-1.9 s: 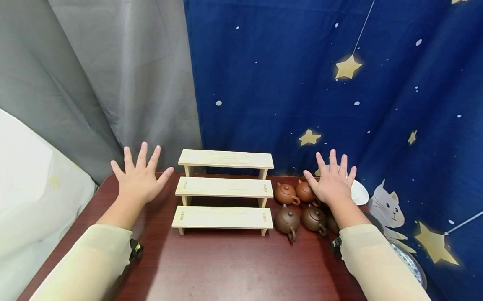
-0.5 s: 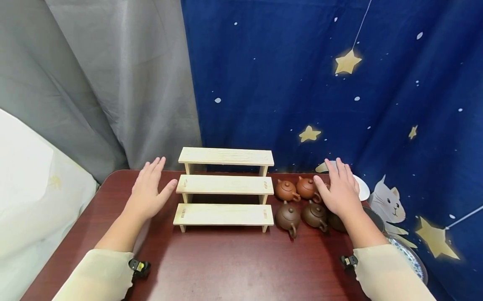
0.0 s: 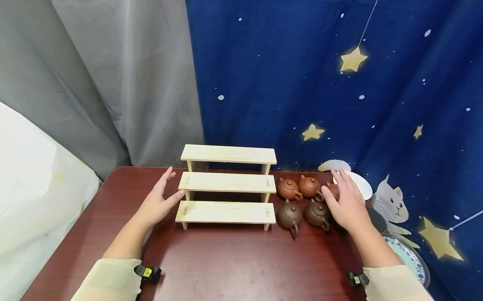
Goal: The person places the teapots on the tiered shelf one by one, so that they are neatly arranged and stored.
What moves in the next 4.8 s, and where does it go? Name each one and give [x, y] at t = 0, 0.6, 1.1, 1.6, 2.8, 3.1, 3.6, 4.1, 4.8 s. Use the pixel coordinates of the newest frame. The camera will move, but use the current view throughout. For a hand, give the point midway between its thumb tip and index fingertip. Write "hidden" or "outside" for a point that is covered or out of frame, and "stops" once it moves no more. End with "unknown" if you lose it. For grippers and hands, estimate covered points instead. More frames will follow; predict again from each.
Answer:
dark brown clay teapot: [340, 219] [340, 219] [340, 219] [342, 216] [325, 193] [304, 182] [261, 164] [232, 148] [215, 146]
left hand: [173, 179] [183, 194] [185, 198] stops
right hand: [324, 179] [336, 194] [338, 205] [336, 214] [319, 191] [298, 180] [254, 161] [225, 144] [207, 142]

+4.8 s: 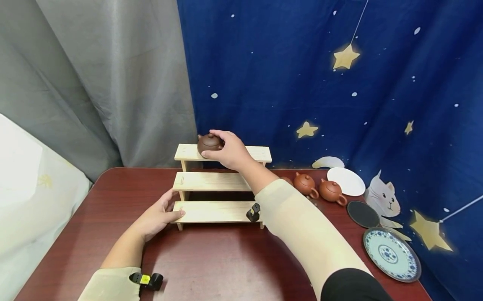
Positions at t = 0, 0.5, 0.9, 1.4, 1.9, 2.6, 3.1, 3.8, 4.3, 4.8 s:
dark brown clay teapot: [311, 212] [311, 212] [311, 212] [311, 212] [311, 212] [311, 212] [312, 209] [314, 203] [299, 181] [272, 158]
right hand: [201, 142] [207, 139] [226, 149] [260, 169] [286, 183] [310, 197] [309, 207] [310, 201] [295, 178] [268, 155]

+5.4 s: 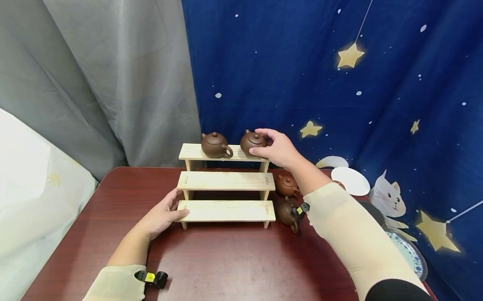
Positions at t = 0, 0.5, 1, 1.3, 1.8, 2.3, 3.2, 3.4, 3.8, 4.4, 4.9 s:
dark brown clay teapot: [288, 212] [288, 212] [288, 212] [288, 212] [288, 212] [288, 212] [289, 212] [289, 212] [289, 212] [293, 199] [266, 191]
right hand: [248, 141] [244, 142] [251, 145] [263, 155] [279, 176] [288, 196] [285, 209] [284, 209] [285, 208] [289, 196] [261, 187]

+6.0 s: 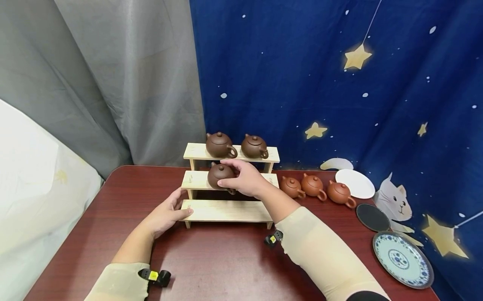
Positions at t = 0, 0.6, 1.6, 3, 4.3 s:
right hand: [214, 172] [217, 171] [281, 181] [337, 183] [338, 181]

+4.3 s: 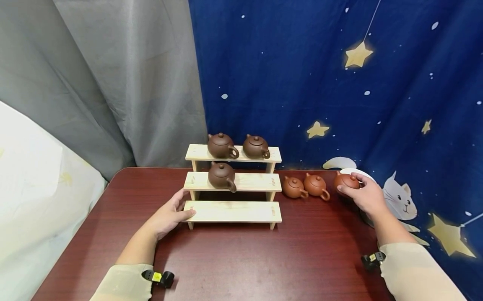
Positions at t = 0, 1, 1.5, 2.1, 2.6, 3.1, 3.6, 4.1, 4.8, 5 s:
red clay teapot: [347, 185] [291, 183] [265, 178] [257, 176] stops
right hand: [341, 181] [284, 179] [258, 175] [249, 173] [250, 173] [283, 171] [315, 173] [313, 178] stops

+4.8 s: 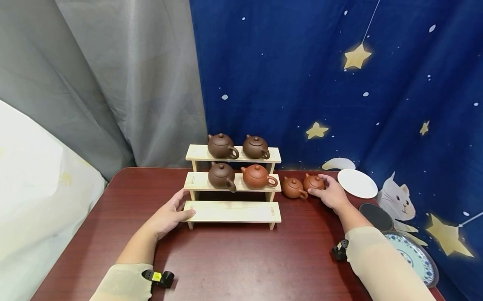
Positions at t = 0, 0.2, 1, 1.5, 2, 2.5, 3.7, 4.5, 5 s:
red clay teapot: [314, 185] [316, 183] [307, 189] [287, 201] [255, 208] [230, 211] [221, 207] stops
right hand: [310, 182] [312, 181] [303, 186] [283, 200] [250, 207] [224, 209] [228, 205] [288, 179] [297, 176]

